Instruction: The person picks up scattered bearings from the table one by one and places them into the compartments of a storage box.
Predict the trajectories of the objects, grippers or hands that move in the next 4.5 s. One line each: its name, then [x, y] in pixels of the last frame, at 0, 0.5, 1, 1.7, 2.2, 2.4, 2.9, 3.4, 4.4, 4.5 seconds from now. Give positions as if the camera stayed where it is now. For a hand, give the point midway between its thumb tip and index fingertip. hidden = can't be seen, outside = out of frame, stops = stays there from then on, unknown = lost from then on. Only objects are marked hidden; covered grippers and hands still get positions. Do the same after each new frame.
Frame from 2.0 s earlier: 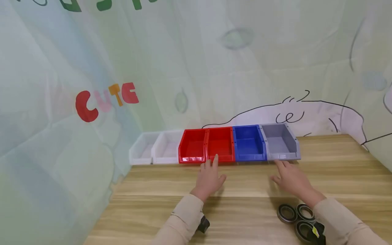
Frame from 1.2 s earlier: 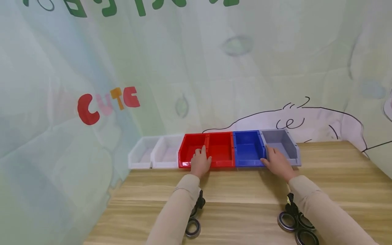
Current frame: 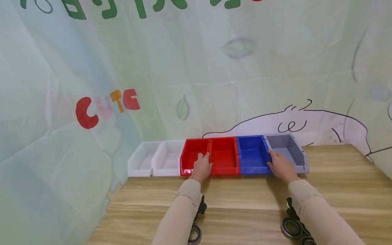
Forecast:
row of joined colored storage bins: [217, 157] [221, 161] [227, 164] [240, 171] [244, 174] stops
left hand: [205, 158] [208, 163] [215, 167] [228, 173] [234, 176] [235, 177] stops
right hand: [261, 156] [266, 161] [276, 166] [296, 174] [304, 177] [306, 179] [309, 180] [305, 212] [290, 220] [290, 220]

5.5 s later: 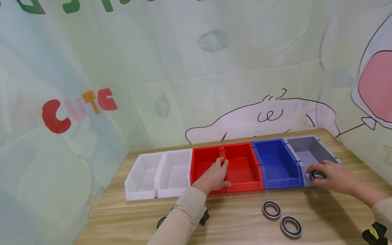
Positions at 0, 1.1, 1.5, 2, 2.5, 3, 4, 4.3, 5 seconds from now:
black and silver bearing: [318, 175] [306, 160] [306, 161] [307, 164] stops
black and silver bearing: [291, 227] [291, 227] [291, 227] [291, 227] [291, 227] [291, 227] [291, 228] [292, 228] [287, 203]
right hand: [299, 176] [292, 161] [292, 161] [293, 151] [282, 163] unknown

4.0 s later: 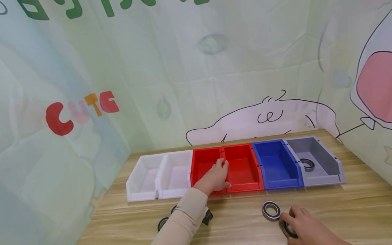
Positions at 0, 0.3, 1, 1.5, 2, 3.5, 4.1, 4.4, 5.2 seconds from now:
black and silver bearing: [291, 228] [292, 228] [287, 204] [279, 181] [272, 165] stops
right hand: [273, 229] [274, 229] [270, 203] [264, 182] [259, 167] [259, 165] [264, 169] [260, 190] [256, 215]

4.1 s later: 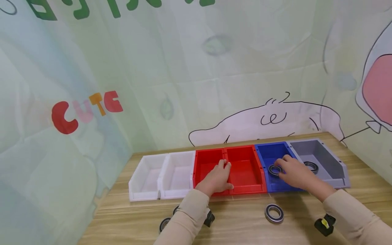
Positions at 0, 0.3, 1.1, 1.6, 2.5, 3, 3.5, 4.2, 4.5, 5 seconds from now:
black and silver bearing: [274, 214] [274, 214] [272, 214] [269, 217] [244, 183] [241, 173] [241, 171] [239, 171] [239, 171] hidden
right hand: [267, 171] [263, 192] [258, 217] [254, 219] [231, 185] [228, 173] [229, 170] [228, 170] [228, 168] [219, 167]

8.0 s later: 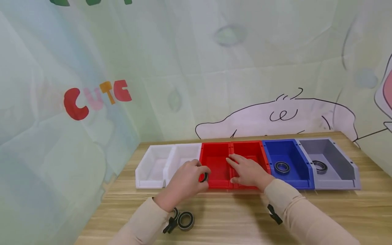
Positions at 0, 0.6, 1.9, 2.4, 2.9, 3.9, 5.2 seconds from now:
black and silver bearing: [203, 177] [217, 164] [221, 168] stops
black and silver bearing: [185, 220] [185, 220] [185, 220] [185, 220] [185, 220] [192, 214] [185, 168]
left hand: [201, 178] [214, 167] [217, 168] [208, 166] [190, 210] [190, 213] [182, 167]

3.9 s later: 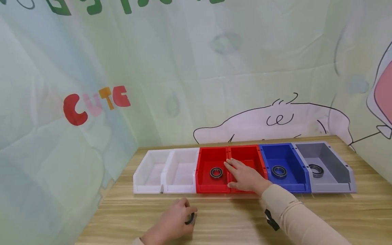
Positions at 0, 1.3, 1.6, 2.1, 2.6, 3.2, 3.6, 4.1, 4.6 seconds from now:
black and silver bearing: [189, 218] [183, 172] [186, 172] stops
left hand: [187, 217] [180, 171] [182, 171] [184, 172] [186, 170] [179, 176] [173, 202] [170, 222] [168, 219]

